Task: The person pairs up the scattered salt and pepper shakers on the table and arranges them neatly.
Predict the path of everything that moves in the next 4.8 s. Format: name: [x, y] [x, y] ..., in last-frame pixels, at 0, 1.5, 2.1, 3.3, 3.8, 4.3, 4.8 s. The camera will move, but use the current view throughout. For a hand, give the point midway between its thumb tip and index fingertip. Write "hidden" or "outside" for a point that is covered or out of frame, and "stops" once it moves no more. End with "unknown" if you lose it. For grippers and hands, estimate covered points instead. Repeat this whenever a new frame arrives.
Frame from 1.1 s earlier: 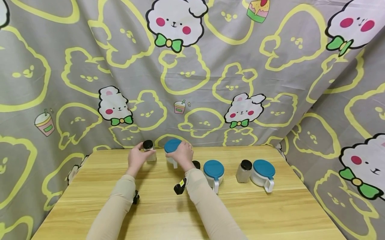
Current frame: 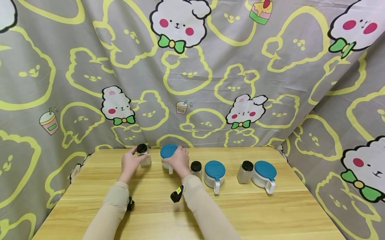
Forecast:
glass shaker with black cap: [144, 155] [141, 162] [142, 165] [143, 169] [144, 171] stops
white seasoning pot with blue lid: [170, 156] [166, 164] [165, 167] [165, 171] stops
left hand: [144, 151] [141, 158] [141, 162] [143, 165] [143, 167] stops
right hand: [170, 154] [166, 161] [165, 163] [164, 169] stops

